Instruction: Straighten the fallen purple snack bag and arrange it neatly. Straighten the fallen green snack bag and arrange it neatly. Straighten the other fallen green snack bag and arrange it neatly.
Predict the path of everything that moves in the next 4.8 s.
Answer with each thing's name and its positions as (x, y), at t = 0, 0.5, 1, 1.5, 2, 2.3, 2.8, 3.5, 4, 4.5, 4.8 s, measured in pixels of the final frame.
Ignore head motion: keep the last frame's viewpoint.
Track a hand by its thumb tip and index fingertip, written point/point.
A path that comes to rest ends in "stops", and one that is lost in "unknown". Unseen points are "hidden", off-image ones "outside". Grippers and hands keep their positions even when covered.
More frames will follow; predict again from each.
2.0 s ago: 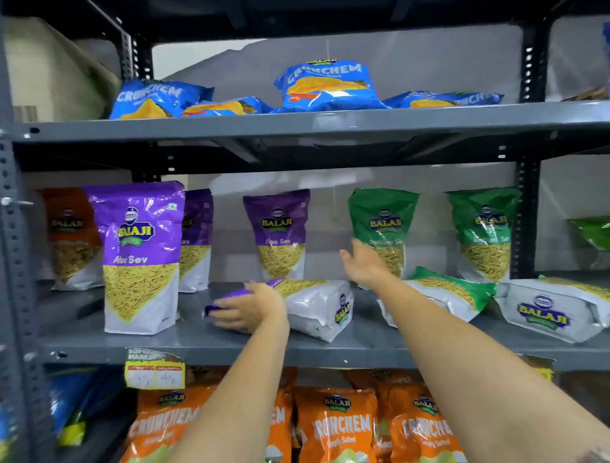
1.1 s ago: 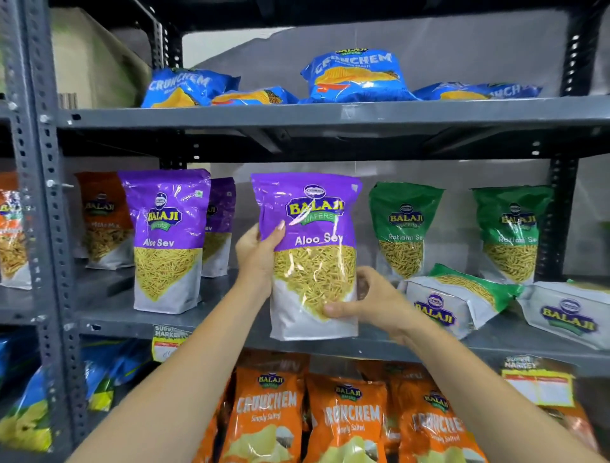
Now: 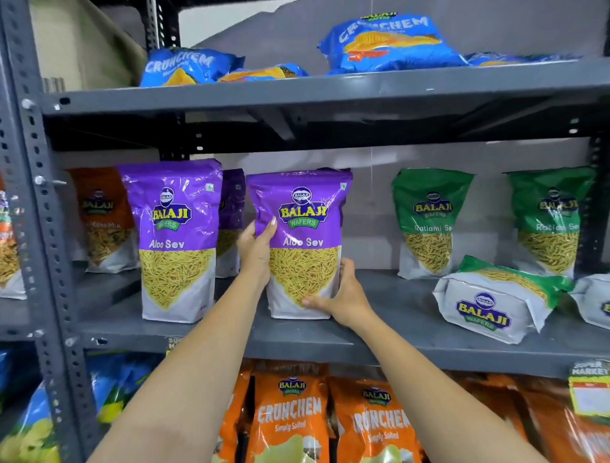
green Ratlami Sev snack bag: (498, 300) (498, 300) (492, 298) (515, 294) (512, 236) (489, 236) (427, 240) stops
green Ratlami Sev snack bag: (595, 300) (595, 300) (595, 300) (595, 300) (595, 300) (595, 300) (595, 300) (595, 300) outside outside outside
left hand: (278, 223)/(276, 219) (308, 217)/(268, 193) (469, 260)/(477, 275) (500, 287)/(501, 289) (488, 294)/(445, 253) (472, 293)/(446, 255) (422, 283)/(394, 246) (532, 270)/(537, 242) outside outside outside
right hand: (301, 302)/(331, 265) (434, 229)/(451, 208) (513, 277)/(514, 285) (522, 293)/(561, 270) (510, 290)/(509, 255) (489, 292)/(491, 256) (427, 281)/(437, 249) outside outside outside outside

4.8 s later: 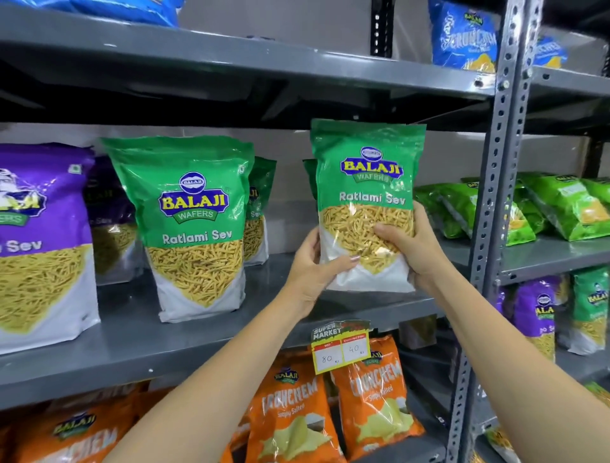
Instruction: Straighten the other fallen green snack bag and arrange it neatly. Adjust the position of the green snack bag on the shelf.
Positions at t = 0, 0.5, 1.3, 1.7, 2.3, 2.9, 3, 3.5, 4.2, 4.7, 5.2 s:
green Ratlami Sev snack bag: (191, 229) (191, 229) (191, 229) (191, 229) (191, 229) (191, 229) (194, 228) (217, 227) (238, 224) (241, 223) (244, 224)
green Ratlami Sev snack bag: (367, 206) (345, 213) (327, 218) (335, 217) (371, 214) stops
left hand: (358, 263)/(343, 231) (340, 276)/(324, 236) (326, 283)/(285, 236) (330, 289)/(297, 243) (368, 286)/(337, 239) (181, 262)/(143, 242) (174, 259)/(128, 253) (196, 258)/(183, 250) (227, 271)/(198, 246) (236, 287)/(201, 249) (237, 290)/(200, 246)
right hand: (372, 233)/(391, 208) (349, 244)/(368, 205) (339, 267)/(355, 226) (345, 290)/(350, 246) (382, 284)/(385, 244) (279, 255)/(292, 230) (228, 281)/(256, 245) (228, 302)/(248, 260) (248, 303)/(267, 260) (252, 299)/(269, 261) (253, 299)/(272, 260)

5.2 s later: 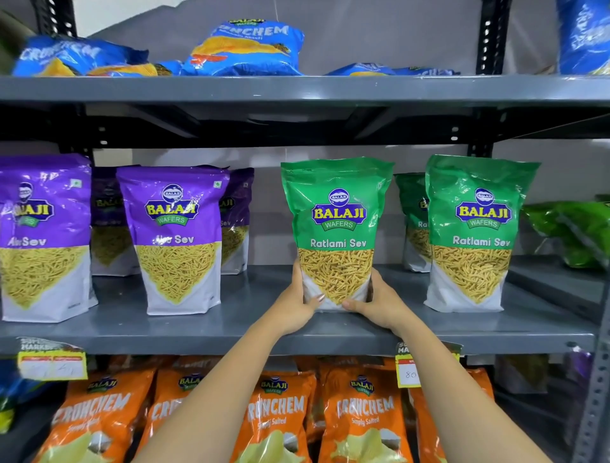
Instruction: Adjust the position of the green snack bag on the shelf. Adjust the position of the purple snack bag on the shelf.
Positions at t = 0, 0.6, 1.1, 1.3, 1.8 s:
purple Aloo Sev snack bag: (176, 241) (176, 241) (200, 240) (206, 241) (207, 240)
left hand: (327, 293)/(298, 251) (138, 277)/(126, 263) (167, 293)/(154, 266) (172, 294)/(160, 265) (171, 294)/(161, 266)
right hand: (340, 303)/(359, 269) (206, 288)/(238, 264) (197, 305)/(230, 283) (204, 307)/(235, 289) (206, 307)/(235, 284)

